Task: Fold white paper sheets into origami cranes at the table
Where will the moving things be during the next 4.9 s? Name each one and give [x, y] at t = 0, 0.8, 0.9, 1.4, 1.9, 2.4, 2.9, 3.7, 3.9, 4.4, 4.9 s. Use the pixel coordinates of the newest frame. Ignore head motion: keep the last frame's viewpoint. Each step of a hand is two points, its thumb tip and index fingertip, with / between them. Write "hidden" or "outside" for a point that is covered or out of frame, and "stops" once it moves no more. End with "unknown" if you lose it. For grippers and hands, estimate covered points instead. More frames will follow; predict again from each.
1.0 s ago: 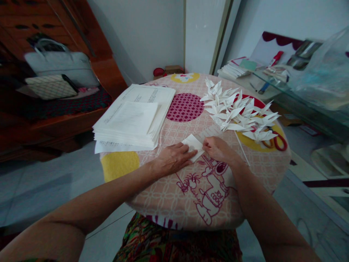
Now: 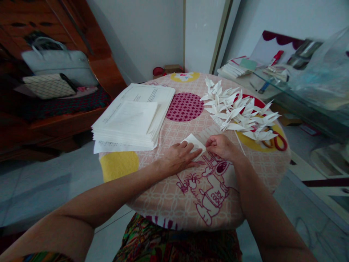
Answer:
small folded white paper sheet: [194, 146] [193, 146] [191, 145] [191, 148] [191, 148] [191, 149] [190, 148] [192, 149] [192, 148] [193, 137] [194, 150]
left hand: [198, 166]/[200, 151] [198, 166]/[200, 151] [196, 166]/[199, 150] [186, 166]/[192, 156] [181, 165]/[189, 158] [178, 162]/[186, 158] [178, 161]/[186, 155] [191, 145]/[188, 142] [190, 148]/[185, 149] [189, 136]/[183, 141] [186, 154]/[187, 154]
right hand: [210, 150]/[208, 149] [204, 145]/[201, 143] [203, 146]/[199, 145] [199, 151]/[197, 148] [197, 151]/[196, 149] [197, 151]/[196, 149] [197, 151]/[196, 149] [207, 148]/[203, 147] [206, 149]/[203, 147] [205, 139]/[205, 138] [214, 144]/[204, 139]

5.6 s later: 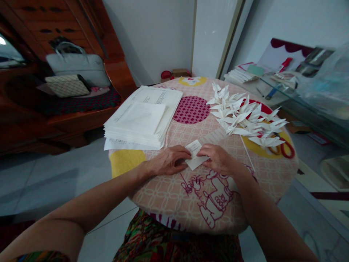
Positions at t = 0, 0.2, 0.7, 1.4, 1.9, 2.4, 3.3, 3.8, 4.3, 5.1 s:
left hand: [186, 165]/[192, 160] [191, 168]/[192, 164] [190, 161]/[189, 163] [190, 153]/[188, 155] [187, 158]/[190, 150] [186, 158]/[190, 149] [181, 160]/[189, 162] [180, 164]/[188, 165] [183, 170]/[189, 167] [184, 169]/[190, 166]

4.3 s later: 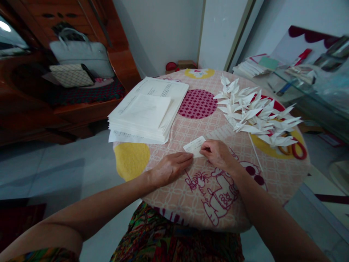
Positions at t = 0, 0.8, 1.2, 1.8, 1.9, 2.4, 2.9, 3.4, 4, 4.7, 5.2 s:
left hand: [187, 166]/[194, 163] [188, 165]/[194, 162] [188, 163]/[196, 160] [191, 162]/[196, 162] [191, 162]/[196, 162] [192, 161]/[197, 161] [197, 163]/[204, 157] [198, 164]/[204, 157] [188, 165]/[194, 160] [194, 154]/[194, 139] [193, 155]/[198, 139]
right hand: [201, 151]/[203, 155] [201, 150]/[202, 153] [207, 152]/[205, 154] [214, 152]/[215, 155] [213, 152]/[214, 155] [214, 153]/[213, 155] [217, 154]/[216, 156] [212, 154]/[210, 155] [217, 153]/[215, 154] [213, 153]/[214, 152] [210, 155]/[213, 155]

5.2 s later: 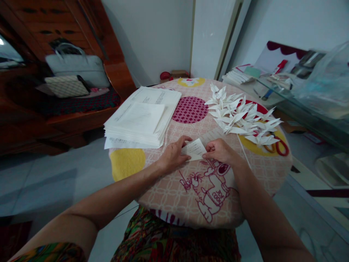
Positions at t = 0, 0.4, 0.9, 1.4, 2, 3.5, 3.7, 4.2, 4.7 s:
small folded white paper sheet: [195, 150] [195, 137] [195, 137] [191, 153] [193, 155] [196, 151] stops
left hand: [187, 158]/[191, 142] [192, 137]/[188, 128] [192, 135]/[191, 127] [192, 151]/[199, 141] [189, 153]/[193, 156] [192, 151]/[189, 153] stops
right hand: [203, 157]/[206, 156] [196, 150]/[197, 151] [192, 149]/[198, 154] [207, 151]/[196, 146] [201, 158]/[197, 159] [202, 156]/[201, 160] stops

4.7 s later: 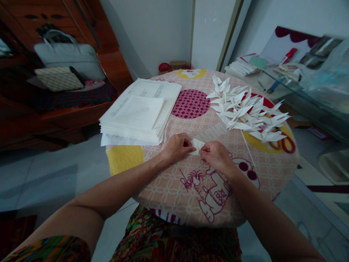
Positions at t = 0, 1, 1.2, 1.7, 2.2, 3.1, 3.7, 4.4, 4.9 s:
small folded white paper sheet: [197, 147] [196, 147] [196, 147] [197, 147] [197, 147] [190, 148] stops
left hand: [194, 149]/[190, 150] [193, 149]/[190, 151] [194, 148]/[190, 150] [193, 148]/[189, 150] [194, 148]/[190, 150] [183, 146]/[181, 151] [179, 150]/[178, 153] [176, 152]/[177, 153] [184, 152]/[178, 154]
right hand: [202, 152]/[201, 156] [201, 154]/[201, 159] [200, 153]/[201, 159] [201, 152]/[201, 158] [202, 154]/[202, 155] [198, 149]/[194, 146] [194, 152]/[193, 147] [192, 154]/[192, 148] [191, 152]/[192, 149]

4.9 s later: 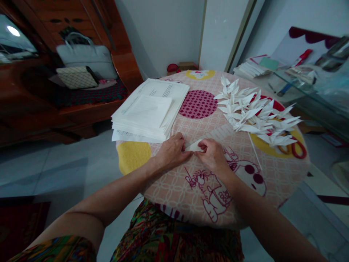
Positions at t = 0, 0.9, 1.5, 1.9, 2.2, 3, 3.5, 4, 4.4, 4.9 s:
small folded white paper sheet: [194, 146] [193, 148] [198, 146] [200, 147] [201, 147] [204, 128] [206, 137] [206, 138] [204, 137] [203, 138]
left hand: [189, 151]/[183, 153] [181, 150]/[184, 150] [189, 153]/[197, 153] [192, 159]/[200, 158] [191, 159]/[200, 156] [208, 139]/[206, 125] [209, 136]/[205, 137] [210, 136]/[209, 135] [208, 135]/[206, 134] [207, 134]/[206, 133]
right hand: [197, 152]/[198, 148] [204, 154]/[197, 147] [205, 154]/[197, 148] [209, 154]/[204, 151] [211, 147]/[210, 145] [208, 128]/[208, 130] [208, 138]/[211, 140] [210, 134]/[210, 138] [209, 133]/[205, 133] [209, 134]/[203, 132]

